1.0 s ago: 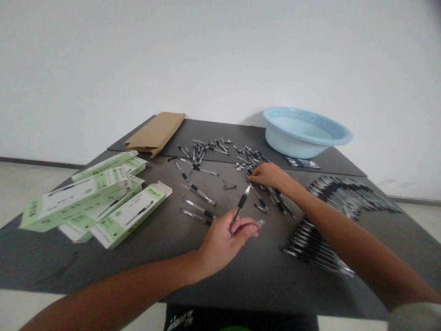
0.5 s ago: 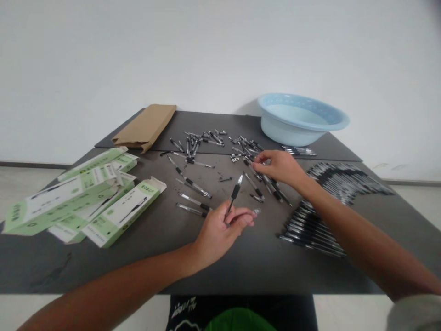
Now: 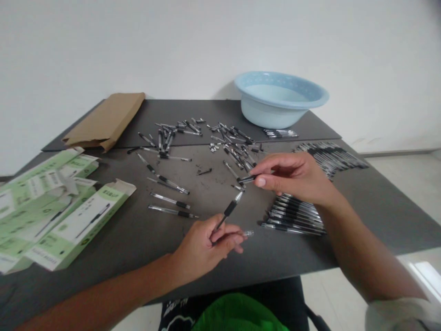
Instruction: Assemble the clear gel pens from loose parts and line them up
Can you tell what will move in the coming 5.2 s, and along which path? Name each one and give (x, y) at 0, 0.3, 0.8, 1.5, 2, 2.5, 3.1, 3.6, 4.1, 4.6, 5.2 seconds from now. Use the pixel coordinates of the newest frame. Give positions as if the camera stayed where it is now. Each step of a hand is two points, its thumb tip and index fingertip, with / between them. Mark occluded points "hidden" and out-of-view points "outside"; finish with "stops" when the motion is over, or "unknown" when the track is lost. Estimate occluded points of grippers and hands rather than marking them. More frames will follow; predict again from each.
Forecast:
clear gel pen with black grip: (229, 211) (233, 216) (234, 219) (236, 219) (234, 215) (227, 213) (215, 203) (227, 203) (318, 96) (283, 132) (280, 136)
clear pen cap with black clip: (247, 179) (253, 188) (261, 192) (254, 203) (249, 202) (238, 199) (224, 185) (237, 188) (321, 70) (272, 133) (271, 137)
clear pen cap shell: (247, 234) (249, 239) (251, 243) (252, 243) (248, 235) (246, 231) (244, 228) (242, 226) (244, 226) (245, 233) (246, 237)
left hand: (242, 237)/(217, 240) (244, 242)/(222, 244) (245, 246)/(222, 247) (247, 246)/(232, 248) (243, 235)/(228, 243) (243, 232)/(241, 235) (238, 222)/(225, 227) (241, 230)/(237, 208) (242, 229)/(231, 215) (243, 233)/(234, 220) (243, 239)/(233, 224)
right hand: (254, 185)/(250, 174) (259, 193)/(250, 186) (269, 197)/(257, 189) (262, 207)/(254, 203) (258, 206)/(248, 202) (241, 220)/(229, 199) (226, 230)/(216, 216) (223, 216)/(222, 216) (297, 121)/(287, 124) (286, 139)/(284, 135) (284, 139)/(284, 136)

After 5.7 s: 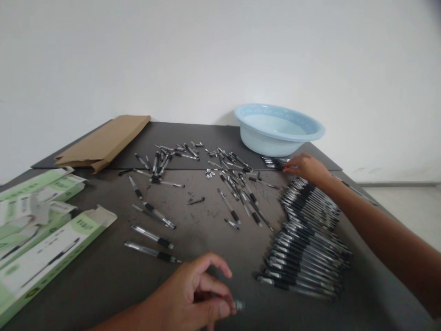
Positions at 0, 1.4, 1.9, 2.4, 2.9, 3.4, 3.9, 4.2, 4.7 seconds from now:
clear pen cap shell: (238, 305) (237, 309) (237, 301) (225, 253) (220, 254) (231, 288) (228, 298) (223, 278) (217, 251)
black pen cap clip: (196, 200) (196, 200) (196, 200) (196, 200) (196, 200) (196, 200) (197, 203) (204, 198) (228, 239)
left hand: (234, 310)/(226, 282) (233, 315)/(225, 285) (234, 307)/(237, 283) (224, 260)/(230, 254) (227, 270)/(224, 264) (232, 309)/(237, 297) (229, 325)/(238, 307) (228, 298)/(229, 287) (219, 266)/(221, 258)
right hand: (285, 170)/(283, 169) (287, 166)/(285, 166) (287, 167)/(286, 163) (271, 209)/(269, 199) (228, 269)/(218, 253) (220, 224)/(210, 219) (199, 204)/(199, 207) (205, 205)/(207, 202) (229, 247)/(224, 244)

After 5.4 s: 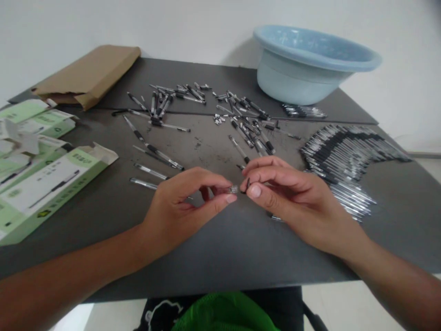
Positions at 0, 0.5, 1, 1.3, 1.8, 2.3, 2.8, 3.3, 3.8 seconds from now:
clear pen cap shell: (232, 189) (233, 191) (236, 193) (235, 193) (222, 185) (229, 196) (227, 184) (228, 185) (233, 195)
black pen cap clip: (246, 187) (245, 186) (245, 190) (245, 193) (247, 204) (246, 200) (236, 209) (251, 181) (247, 198)
left hand: (230, 197)/(233, 193) (234, 197)/(235, 192) (228, 197)/(239, 195) (230, 200)/(238, 196) (233, 194)/(226, 192) (242, 209)/(227, 198) (234, 198)/(221, 191) (239, 196)/(229, 193) (239, 208)/(234, 206)
right hand: (245, 195)/(241, 193) (245, 185)/(240, 182) (247, 191)/(238, 193) (244, 183)/(245, 200) (248, 189)/(251, 205) (243, 199)/(249, 206) (235, 222)/(237, 213) (252, 204)/(231, 164) (246, 214)/(234, 190)

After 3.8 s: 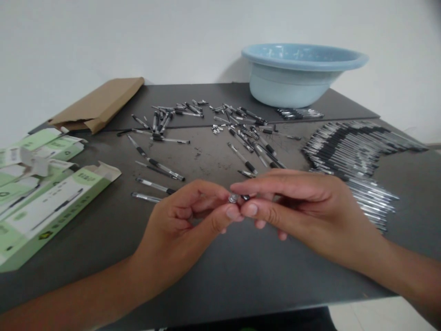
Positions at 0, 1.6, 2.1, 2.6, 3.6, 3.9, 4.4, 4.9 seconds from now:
clear pen cap shell: (233, 199) (236, 213) (237, 215) (238, 217) (238, 223) (237, 221) (237, 223) (230, 205)
black pen cap clip: (245, 198) (237, 208) (238, 212) (237, 213) (237, 228) (237, 223) (237, 228) (230, 203)
left hand: (241, 213)/(234, 210) (246, 230)/(234, 227) (254, 230)/(235, 233) unknown
right hand: (247, 215)/(231, 191) (242, 227)/(240, 207) (248, 228)/(243, 232) (247, 224)/(240, 223) (248, 229)/(231, 215) (246, 223)/(230, 199) (247, 225)/(230, 211) (281, 148)/(273, 124)

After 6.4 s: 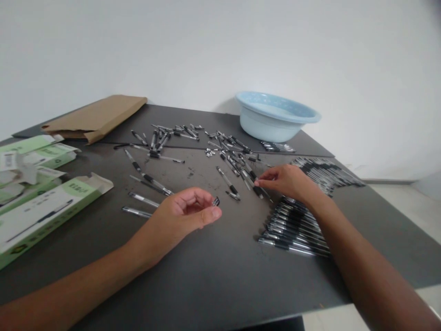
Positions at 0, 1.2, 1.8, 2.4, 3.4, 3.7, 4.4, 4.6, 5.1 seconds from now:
clear pen cap shell: (214, 201) (188, 178) (210, 200) (194, 179) (199, 184) (198, 185) (207, 199) (210, 206) (209, 201)
black pen cap clip: (216, 201) (189, 176) (212, 198) (195, 177) (200, 183) (199, 183) (208, 198) (212, 204) (210, 200)
clear pen barrel with black grip: (256, 188) (227, 203) (216, 226) (196, 191) (199, 197) (200, 199) (213, 225) (214, 235) (209, 228)
thin black ink refill: hidden hidden hidden hidden (270, 191) (261, 189) (291, 172) (294, 187) (304, 190)
left hand: (224, 209)/(214, 207) (189, 181)/(197, 183) (206, 204)/(209, 204) (202, 179)/(196, 196) (209, 182)/(197, 201) (208, 181)/(198, 201) (207, 199)/(212, 210) (209, 206)/(216, 214) (209, 201)/(213, 211)
right hand: (256, 180)/(259, 183) (251, 214)/(250, 215) (225, 240)/(222, 222) (259, 193)/(262, 191) (266, 185)/(265, 188) (253, 193)/(238, 175) (313, 151)/(292, 163) (318, 164)/(303, 184) (321, 173)/(308, 193)

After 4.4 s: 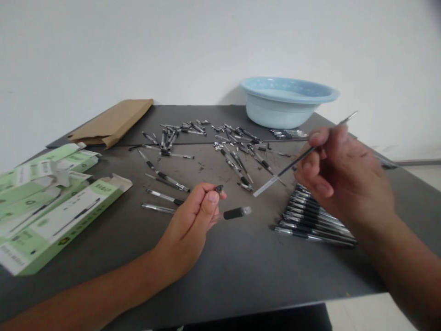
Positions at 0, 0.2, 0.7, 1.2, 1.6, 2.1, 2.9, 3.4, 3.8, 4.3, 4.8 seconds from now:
clear pen cap shell: (218, 190) (222, 196) (220, 192) (220, 191) (219, 190) (220, 192) (245, 175) (262, 163) (261, 177) (258, 185) (252, 190)
black pen cap clip: (219, 188) (223, 194) (221, 190) (221, 190) (219, 188) (221, 190) (242, 174) (257, 164) (259, 175) (257, 181) (250, 188)
clear pen barrel with black grip: (226, 215) (230, 224) (226, 217) (226, 216) (226, 213) (225, 215) (230, 218) (223, 198) (230, 208) stops
thin black ink refill: (306, 154) (310, 169) (322, 171) (320, 167) (274, 191) (234, 210) (238, 214) (225, 194) (233, 205) stops
left hand: (218, 190)/(224, 201) (220, 196)/(228, 204) (220, 192)/(225, 202) (219, 191)/(224, 202) (221, 189)/(225, 200) (223, 190)/(228, 204) (232, 195)/(231, 212) (222, 198)/(228, 226) (226, 210)/(224, 238) (226, 215)/(224, 245) (231, 216)/(233, 241)
right hand: (331, 127)/(307, 144) (339, 141)/(321, 164) (342, 150)/(328, 173) (336, 147)/(323, 170) (273, 200)/(270, 220) (259, 177)/(241, 179) (234, 206)/(218, 194) (268, 157)/(259, 153) (266, 175)/(260, 163) (262, 180)/(257, 170) (257, 189)/(255, 181)

